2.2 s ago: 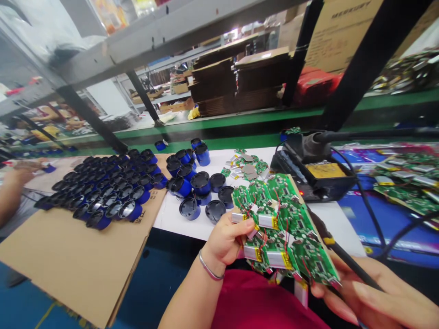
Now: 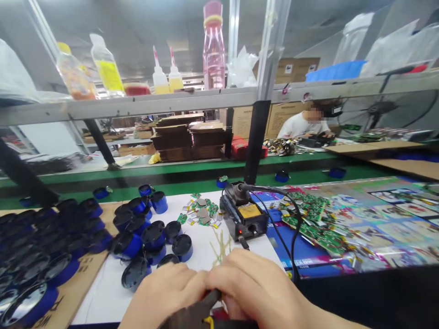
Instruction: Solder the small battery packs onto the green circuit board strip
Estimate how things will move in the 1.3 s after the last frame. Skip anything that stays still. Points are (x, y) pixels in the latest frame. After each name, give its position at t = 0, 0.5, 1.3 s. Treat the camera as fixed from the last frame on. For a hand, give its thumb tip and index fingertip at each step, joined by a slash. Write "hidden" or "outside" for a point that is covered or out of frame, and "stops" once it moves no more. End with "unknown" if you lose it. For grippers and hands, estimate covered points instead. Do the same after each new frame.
green circuit board panel with batteries: (182, 265) (152, 267) (187, 248)
black and yellow pliers: (202, 313) (262, 233) (239, 264)
left hand: (203, 292)/(215, 284) (127, 265)/(147, 247) (166, 241)/(172, 236)
right hand: (223, 314)/(211, 291) (253, 259)/(245, 242) (242, 296)/(233, 264)

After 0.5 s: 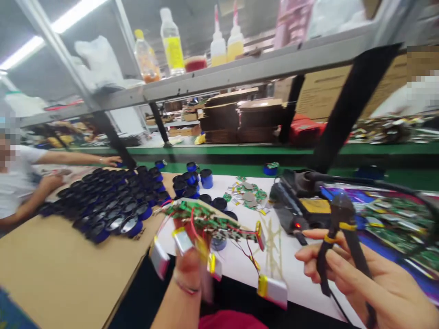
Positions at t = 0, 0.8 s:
green circuit board panel with batteries: (209, 228) (238, 222)
black and yellow pliers: (342, 233) (292, 256)
left hand: (192, 220)/(204, 211) (219, 211)/(223, 209)
right hand: (323, 256)/(308, 236) (295, 286)/(283, 253)

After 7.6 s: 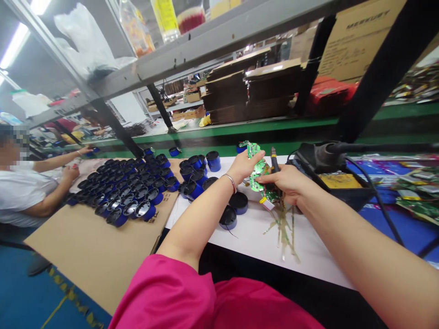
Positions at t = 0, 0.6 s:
green circuit board panel with batteries: (262, 175) (261, 163)
black and yellow pliers: (275, 163) (275, 149)
left hand: (265, 152)/(264, 156) (262, 149)/(272, 140)
right hand: (258, 167)/(259, 171) (259, 152)/(259, 158)

